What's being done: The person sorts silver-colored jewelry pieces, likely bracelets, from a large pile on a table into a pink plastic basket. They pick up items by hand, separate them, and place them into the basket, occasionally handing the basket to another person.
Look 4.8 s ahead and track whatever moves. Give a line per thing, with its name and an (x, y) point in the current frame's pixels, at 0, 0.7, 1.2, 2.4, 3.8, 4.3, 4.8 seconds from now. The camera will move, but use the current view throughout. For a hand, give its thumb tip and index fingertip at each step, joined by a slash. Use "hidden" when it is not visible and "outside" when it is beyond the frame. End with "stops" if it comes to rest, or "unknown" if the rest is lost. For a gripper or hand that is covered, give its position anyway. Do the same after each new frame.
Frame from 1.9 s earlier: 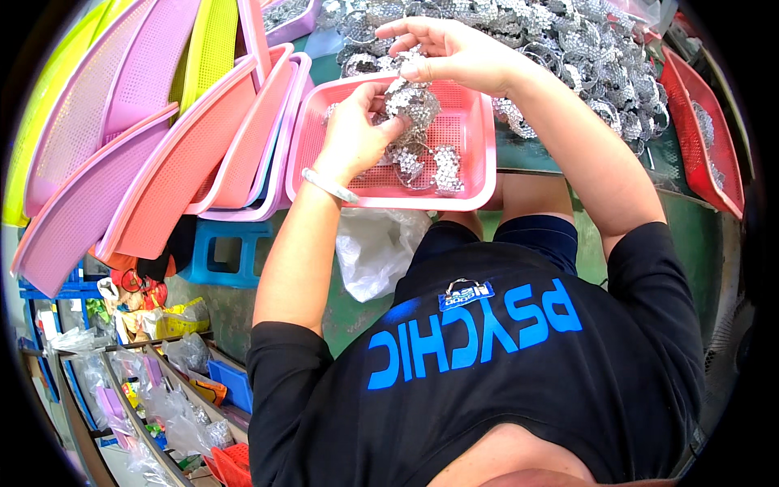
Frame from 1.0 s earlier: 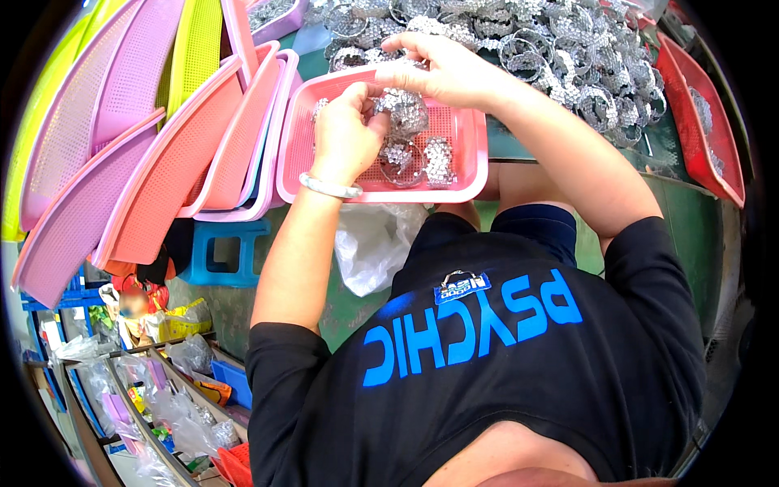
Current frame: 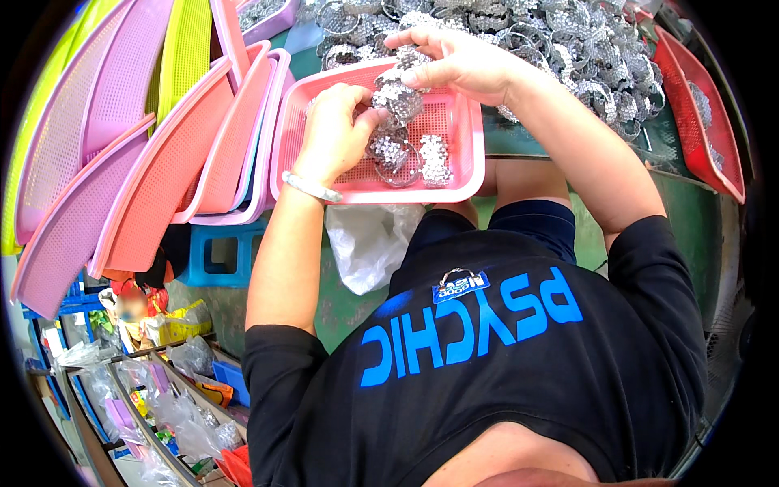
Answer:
silver honeycomb cuff bracelet: (408, 67) (408, 67) (411, 69) (426, 73) (398, 55) (421, 38) (409, 71)
silver honeycomb cuff bracelet: (398, 100) (397, 101) (403, 94) (413, 91) (404, 88) (441, 81) (437, 105)
left hand: (376, 113)/(370, 101) (379, 111)/(372, 100) (369, 109)/(365, 73) (394, 105)/(391, 81) (390, 87)/(379, 73) (407, 101)/(389, 85) (421, 100)/(394, 96)
right hand: (404, 84)/(384, 52) (401, 85)/(383, 51) (437, 85)/(376, 50) (428, 57)/(425, 49) (413, 48)/(411, 31) (438, 46)/(428, 22) (414, 63)/(401, 38)

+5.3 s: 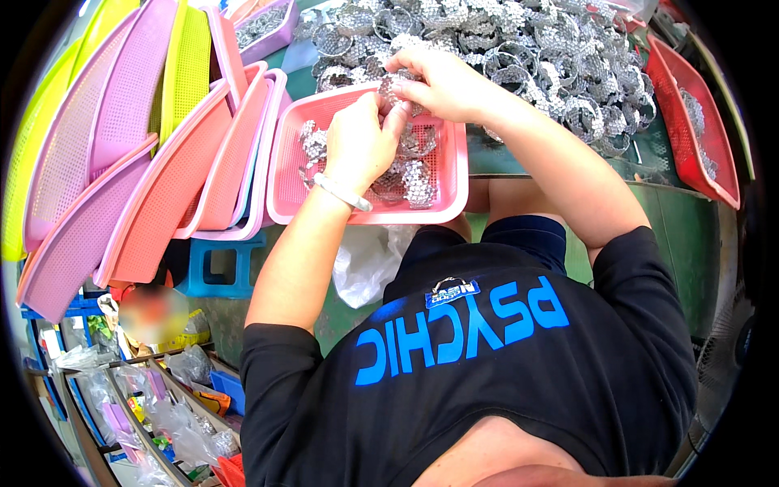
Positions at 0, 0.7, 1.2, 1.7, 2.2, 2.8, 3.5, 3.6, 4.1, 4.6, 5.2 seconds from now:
silver honeycomb cuff bracelet: (398, 91) (390, 82) (385, 86) (395, 70) (364, 64) (363, 94) (365, 75) (366, 74) (363, 81) (363, 79) (366, 89)
left hand: (407, 107)/(386, 115) (394, 96)/(385, 106) (383, 94)/(383, 100) (409, 141)/(391, 116) (375, 83)/(357, 67) (356, 75)/(373, 72) (343, 94)/(355, 89) (342, 94)/(354, 89) (337, 100)/(350, 90) (343, 106)/(351, 93) (353, 107)/(357, 105)
right hand: (397, 84)/(389, 62) (379, 64)/(379, 58) (366, 69)/(367, 62) (391, 48)/(385, 44) (408, 57)/(392, 40) (385, 79)/(372, 65) (395, 71)/(390, 57) (394, 73)/(390, 59) (398, 80)/(390, 63) (404, 84)/(388, 56) (400, 90)/(384, 73)

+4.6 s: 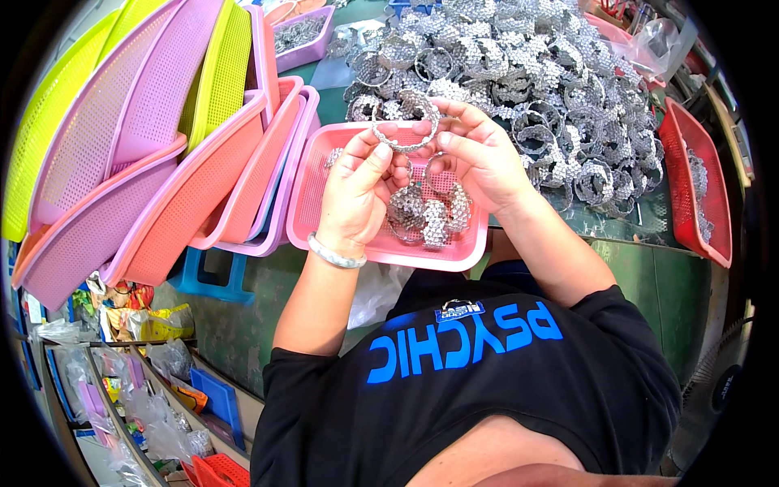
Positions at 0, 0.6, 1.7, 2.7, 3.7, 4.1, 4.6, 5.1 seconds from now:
silver honeycomb cuff bracelet: (405, 122) (406, 131) (413, 141) (393, 137) (415, 143) (407, 148) stops
left hand: (382, 146)/(391, 134) (393, 150)/(396, 148) (420, 164)/(424, 149) (356, 145)/(382, 143) (371, 148)/(400, 141) (402, 164)/(404, 132) (388, 164)/(392, 127) (359, 144)/(423, 145)
right hand: (443, 135)/(431, 102) (437, 138)/(423, 116) (431, 145)/(412, 124) (443, 148)/(424, 121) (447, 171)/(431, 150) (442, 190)/(423, 182) (448, 179)/(440, 157) (437, 173)/(435, 123)

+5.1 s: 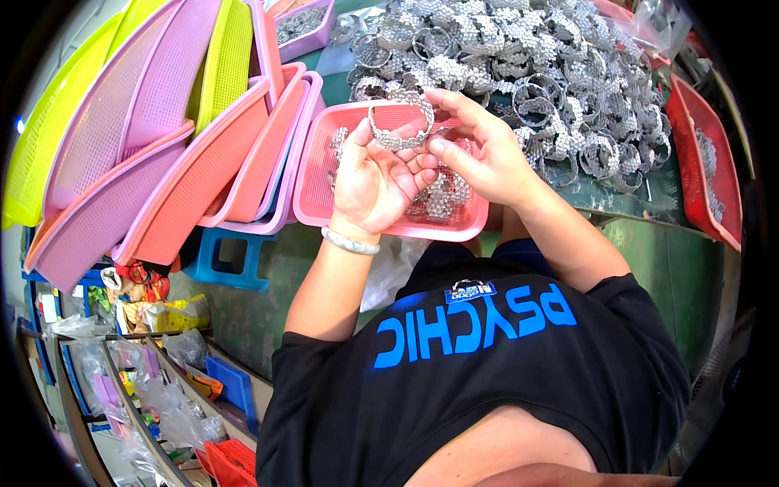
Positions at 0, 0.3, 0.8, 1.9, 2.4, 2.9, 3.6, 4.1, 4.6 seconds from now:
silver honeycomb cuff bracelet: (400, 123) (396, 123) (388, 126) (370, 145) (365, 152) (353, 166) hidden hidden hidden
silver honeycomb cuff bracelet: hidden hidden (447, 143) (447, 143) (447, 143) (447, 143) (447, 143) (450, 148) (417, 122)
left hand: (358, 120)/(420, 118) (357, 122)/(419, 115) (353, 126)/(408, 115) (356, 128)/(391, 143) (346, 132)/(394, 133) (317, 138)/(399, 137) (365, 242)/(360, 244) (369, 241)/(378, 239) (352, 175)/(372, 162)
right hand: (435, 144)/(430, 96) (435, 147)/(432, 93) (437, 152)/(431, 96) (429, 192)/(403, 164) (426, 212)/(401, 196) (431, 219)/(403, 204) (446, 147)/(433, 127) (441, 131)/(425, 122) (423, 90)/(398, 70)

